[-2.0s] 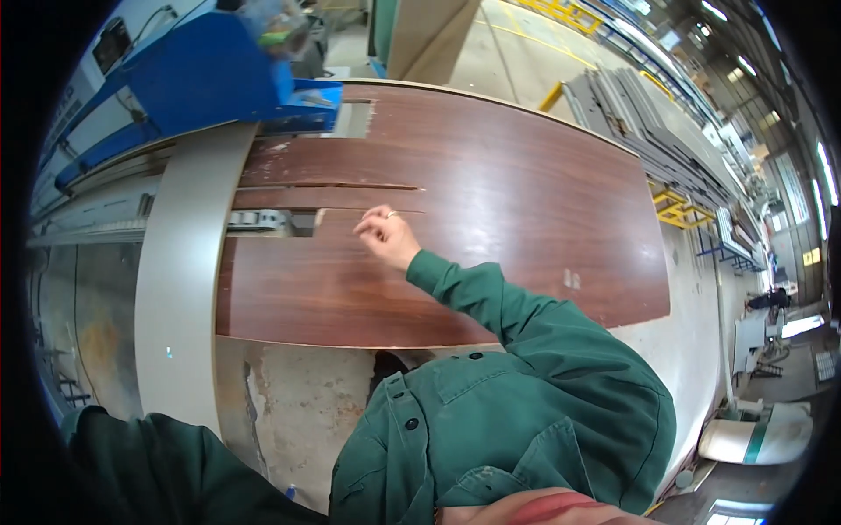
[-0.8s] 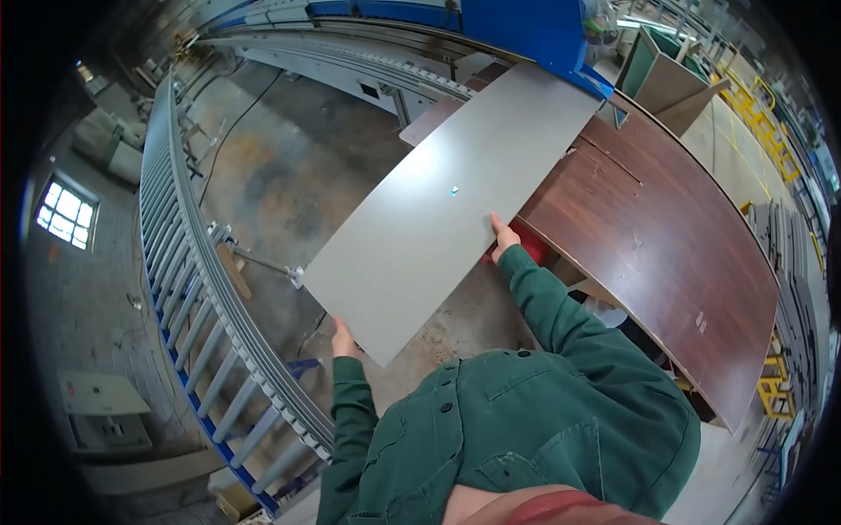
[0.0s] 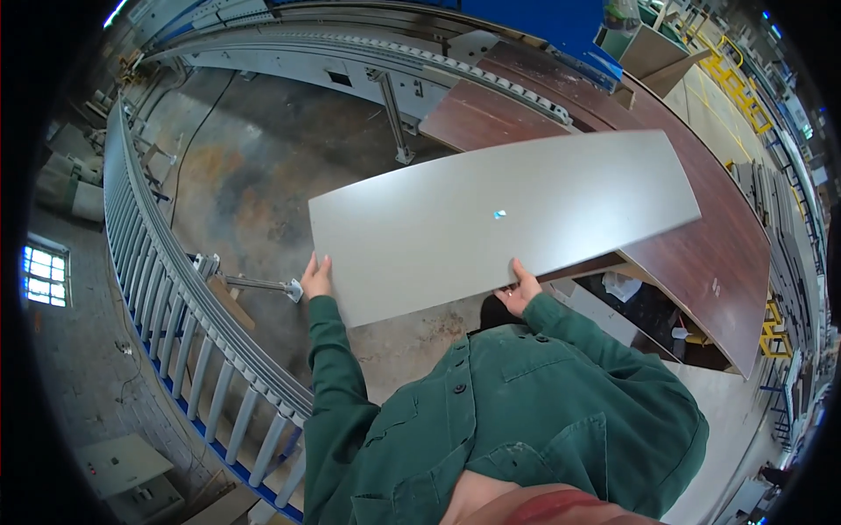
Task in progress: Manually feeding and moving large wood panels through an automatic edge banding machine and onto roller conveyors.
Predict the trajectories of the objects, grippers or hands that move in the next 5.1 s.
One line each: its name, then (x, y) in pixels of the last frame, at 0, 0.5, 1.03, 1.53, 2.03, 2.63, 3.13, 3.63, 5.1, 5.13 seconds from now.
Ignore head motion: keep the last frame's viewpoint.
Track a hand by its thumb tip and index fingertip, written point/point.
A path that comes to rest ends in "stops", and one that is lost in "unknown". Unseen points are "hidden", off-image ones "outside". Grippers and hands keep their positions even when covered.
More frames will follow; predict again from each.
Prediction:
wide grey panel with small blue sticker: (499, 217) (439, 105) (353, 59) (289, 47) (244, 47) (208, 47) (190, 49) (179, 52) (158, 58) (157, 58)
left hand: (327, 256)/(314, 251) (307, 76)/(305, 72) (288, 66)/(288, 60) (246, 59)/(247, 62) (179, 194)/(179, 200) (164, 129)/(165, 130) (167, 148)/(168, 150) (153, 120)/(154, 122) (141, 120)/(141, 122) (140, 121)/(140, 122)
right hand: (518, 258)/(506, 260) (467, 149)/(454, 149) (368, 82)/(368, 84) (297, 68)/(296, 71) (239, 60)/(239, 64) (206, 56)/(207, 59) (188, 56)/(187, 59) (177, 58)/(177, 60) (157, 62)/(157, 63) (157, 62)/(156, 64)

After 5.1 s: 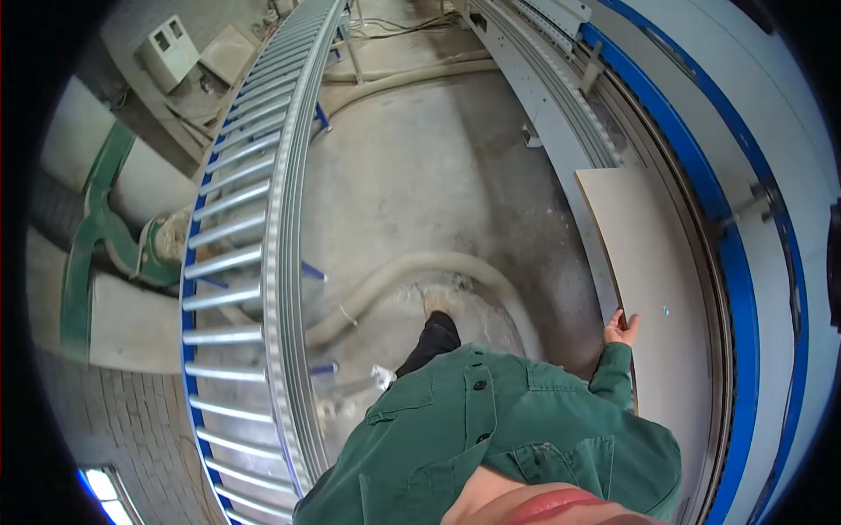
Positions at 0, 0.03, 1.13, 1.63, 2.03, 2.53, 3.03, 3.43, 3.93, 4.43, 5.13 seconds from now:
wide grey panel with small blue sticker: (660, 302) (655, 287) (516, 32) (484, 4) outside outside outside outside outside outside outside
left hand: (382, 409)/(378, 406) (376, 396)/(372, 394) (351, 137)/(351, 138) (364, 39)/(364, 42) (359, 58)/(360, 63) outside outside outside outside outside outside
right hand: (638, 317)/(628, 314) (633, 298)/(624, 295) (505, 38)/(500, 42) (475, 9)/(469, 11) outside outside outside outside outside outside outside

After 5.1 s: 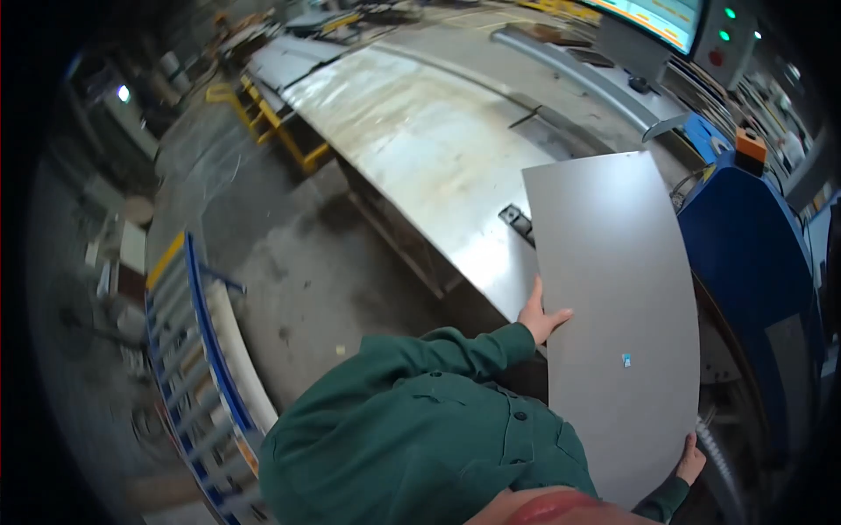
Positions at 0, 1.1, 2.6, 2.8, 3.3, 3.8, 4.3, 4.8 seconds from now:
wide grey panel with small blue sticker: (622, 335) (533, 272) (582, 279) (587, 285) (611, 308) (635, 343) (656, 369) (673, 397)
left hand: (566, 311)/(545, 270) (520, 227)/(527, 205) (598, 210)/(599, 187) (604, 215)/(605, 194) (622, 234)/(622, 221) (649, 258)/(650, 247) (673, 287)/(672, 275) (694, 317)/(693, 303)
right hand: (693, 432)/(686, 457) (494, 451)/(481, 459) (520, 465)/(499, 483) (525, 470)/(504, 488) (550, 481)/(524, 498) (565, 506)/(543, 524) (599, 515)/outside (622, 524)/outside

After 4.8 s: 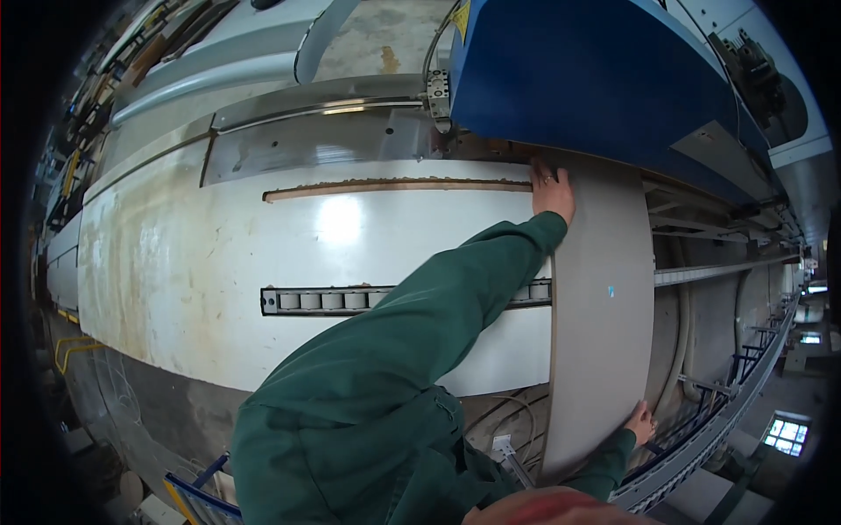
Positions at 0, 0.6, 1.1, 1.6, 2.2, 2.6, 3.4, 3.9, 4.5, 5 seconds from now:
wide grey panel with small blue sticker: (605, 291) (625, 361) hidden hidden hidden hidden hidden hidden hidden hidden
left hand: (571, 186)/(559, 172) (352, 341)/(348, 320) (273, 435)/(274, 430) (270, 475)/(273, 473) (201, 449)/(204, 449) (175, 447)/(177, 449) (87, 350)/(90, 350) (73, 308)/(75, 309) (73, 300)/(76, 303) (68, 304)/(72, 303)
right hand: (641, 401)/(641, 412) (479, 385)/(485, 380) (228, 398)/(228, 396) (171, 437)/(171, 431) (97, 392)/(99, 388) (95, 373)/(96, 369) (90, 287)/(95, 284) (91, 287)/(98, 290) (90, 290)/(97, 293) (77, 300)/(82, 303)

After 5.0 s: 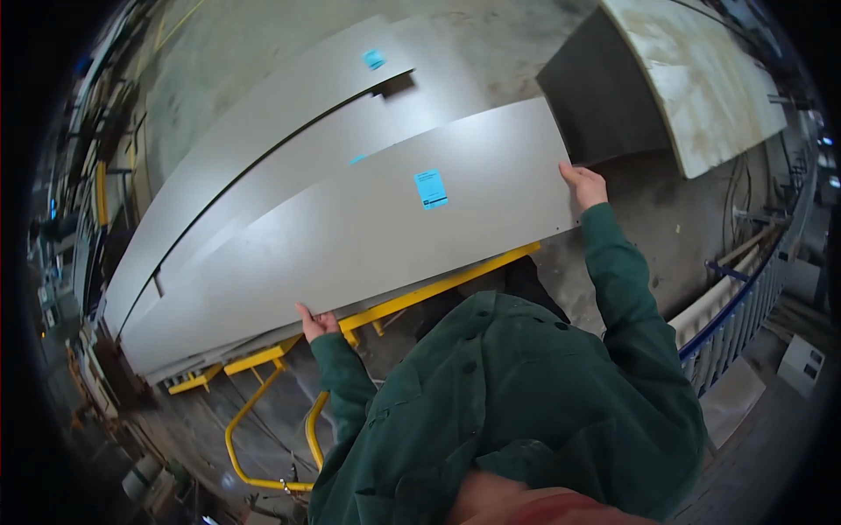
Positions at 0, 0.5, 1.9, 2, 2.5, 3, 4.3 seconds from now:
long narrow grey panel with slot and blue label: (309, 249) (497, 195) (430, 202) (415, 214) (335, 234) (372, 246) (772, 244)
left hand: (296, 306)/(306, 296) (521, 220)/(527, 214) (329, 331)/(345, 324) (291, 338)/(312, 332) (269, 307)/(288, 290) (278, 303)/(286, 279) (718, 167)/(705, 150)
right hand: (564, 165)/(565, 172) (701, 109)/(707, 122) (603, 160)/(605, 156) (505, 121)/(501, 109) (490, 101)/(510, 101) (538, 138)/(559, 135) (804, 284)/(799, 290)

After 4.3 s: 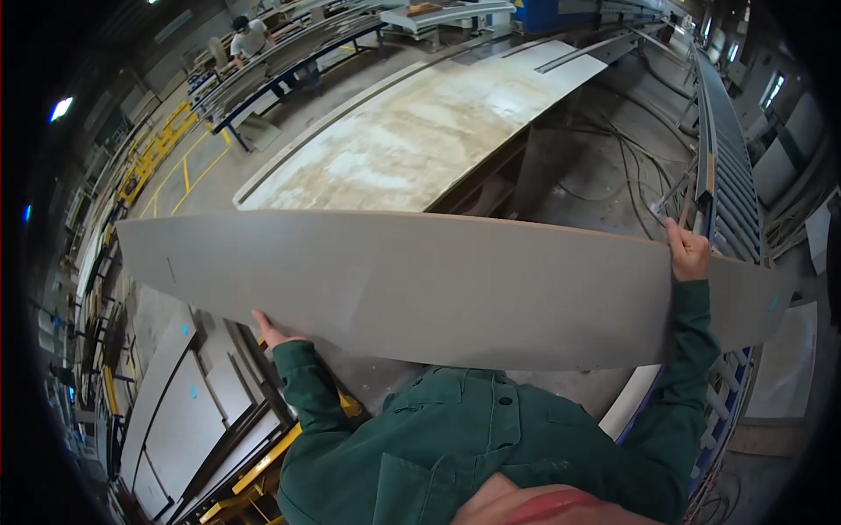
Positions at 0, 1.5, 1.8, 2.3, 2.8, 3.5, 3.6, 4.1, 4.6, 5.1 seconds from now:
long narrow grey panel with slot and blue label: (440, 289) (651, 165) (654, 163) (656, 160) (637, 122) (606, 103) (607, 101) (609, 97) (612, 92) (616, 85)
left hand: (255, 309)/(270, 295) (618, 156)/(621, 173) (617, 152)/(618, 171) (634, 135)/(627, 159) (565, 73)/(553, 67) (522, 64)/(506, 61) (522, 64)/(506, 60) (527, 60)/(515, 57) (530, 56)/(521, 53) (537, 53)/(531, 49)
right hand: (673, 223)/(679, 239) (748, 214)/(752, 227) (744, 210)/(746, 222) (741, 209)/(744, 222) (661, 129)/(661, 133) (653, 122)/(661, 132) (654, 123)/(663, 135) (660, 126)/(670, 137) (662, 120)/(670, 131) (663, 110)/(670, 120)

